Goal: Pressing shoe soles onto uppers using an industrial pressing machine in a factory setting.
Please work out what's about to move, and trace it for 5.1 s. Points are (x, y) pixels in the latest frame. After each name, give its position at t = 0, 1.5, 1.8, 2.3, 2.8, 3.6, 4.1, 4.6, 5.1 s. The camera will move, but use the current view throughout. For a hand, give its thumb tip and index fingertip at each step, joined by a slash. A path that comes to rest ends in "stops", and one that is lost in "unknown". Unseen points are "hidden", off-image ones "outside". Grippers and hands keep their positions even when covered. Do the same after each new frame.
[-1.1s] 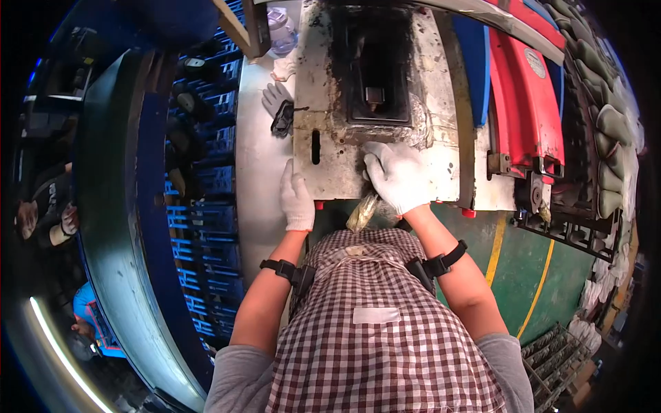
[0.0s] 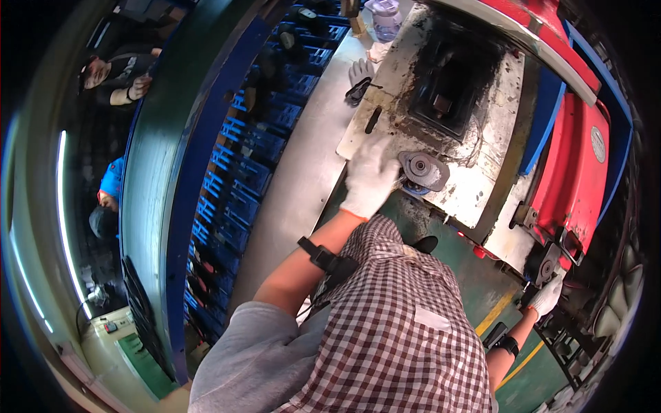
red press lid: (576, 170) (576, 170) (576, 170) (577, 168) (591, 166) (629, 128) (629, 128) (629, 128) hidden
round metal latch knob: (546, 267) (559, 268) (541, 266) (539, 262) (553, 244) (546, 271) stops
black shoe on green last: hidden hidden hidden hidden hidden (529, 213) (432, 187) (342, 137) (272, 150)
left hand: (392, 162)/(387, 138) (407, 159)/(405, 148) (389, 160)/(387, 139) (556, 256)/(575, 251) (612, 232)/(627, 238) (517, 145)/(512, 134) (380, 108)/(400, 112) (320, 169)/(346, 147) (270, 140)/(270, 139)
right hand: (558, 275)/(559, 278) (564, 276)/(567, 274) (552, 277)/(551, 275) (534, 279)/(542, 277) (544, 243)/(552, 233) (554, 261)/(531, 230) (489, 200)/(441, 192) (363, 164)/(374, 136) (421, 171)/(427, 148)

